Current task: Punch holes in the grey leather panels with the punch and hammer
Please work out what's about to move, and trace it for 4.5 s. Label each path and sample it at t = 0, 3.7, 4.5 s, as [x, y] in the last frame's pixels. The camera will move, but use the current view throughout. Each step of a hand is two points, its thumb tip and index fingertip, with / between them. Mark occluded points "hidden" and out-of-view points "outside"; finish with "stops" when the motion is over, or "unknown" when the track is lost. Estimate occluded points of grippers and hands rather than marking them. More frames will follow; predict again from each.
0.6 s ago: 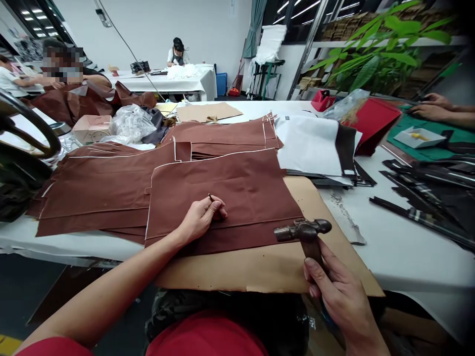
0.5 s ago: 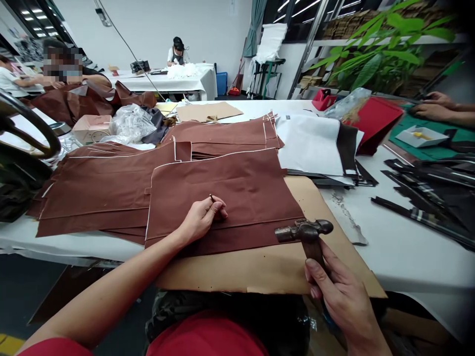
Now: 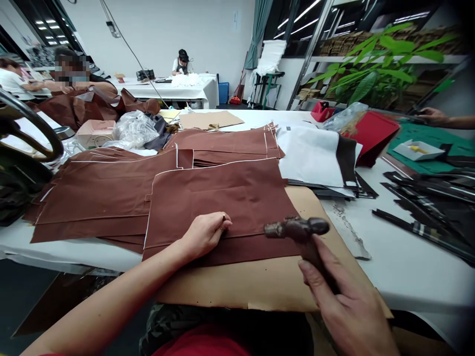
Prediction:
ball-peen hammer: [309, 248] [312, 255] [310, 259]
small metal hole punch: [224, 220] [220, 247] [207, 205]
brown leather panel: [221, 209] [221, 198] [222, 208]
left hand: [229, 222]/[228, 230] [216, 241]/[211, 247] [219, 210]/[221, 212]
right hand: [310, 261]/[321, 228] [307, 267]/[306, 247] [306, 266]/[309, 245]

